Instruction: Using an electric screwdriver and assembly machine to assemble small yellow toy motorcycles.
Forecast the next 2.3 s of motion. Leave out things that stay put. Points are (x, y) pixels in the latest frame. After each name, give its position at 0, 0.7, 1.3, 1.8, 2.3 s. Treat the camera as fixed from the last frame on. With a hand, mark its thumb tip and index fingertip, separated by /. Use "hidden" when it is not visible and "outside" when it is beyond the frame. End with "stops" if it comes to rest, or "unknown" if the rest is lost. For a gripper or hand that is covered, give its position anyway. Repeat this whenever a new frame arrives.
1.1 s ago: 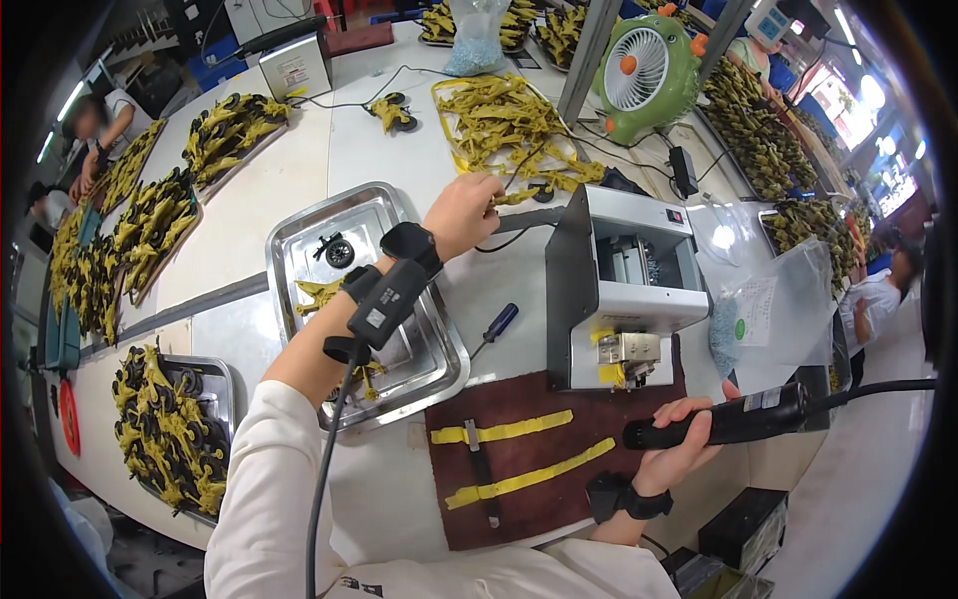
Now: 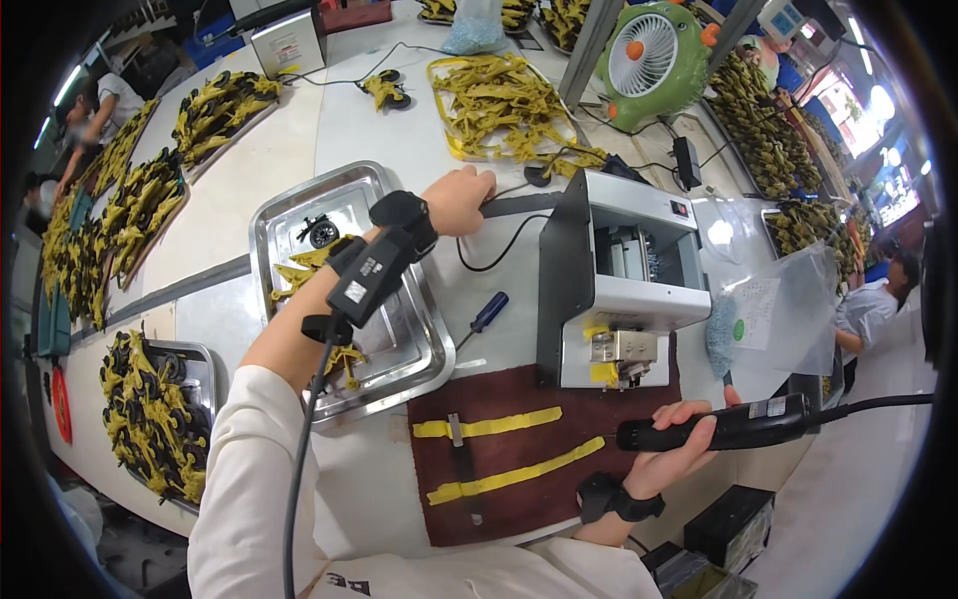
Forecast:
yellow plastic motorcycle frame piece: hidden hidden (571, 179) (548, 171) (367, 177)
left hand: (471, 207)/(487, 193) (532, 211)/(561, 184) (542, 194)/(551, 182) (527, 177)/(533, 167) (339, 172)/(351, 162)

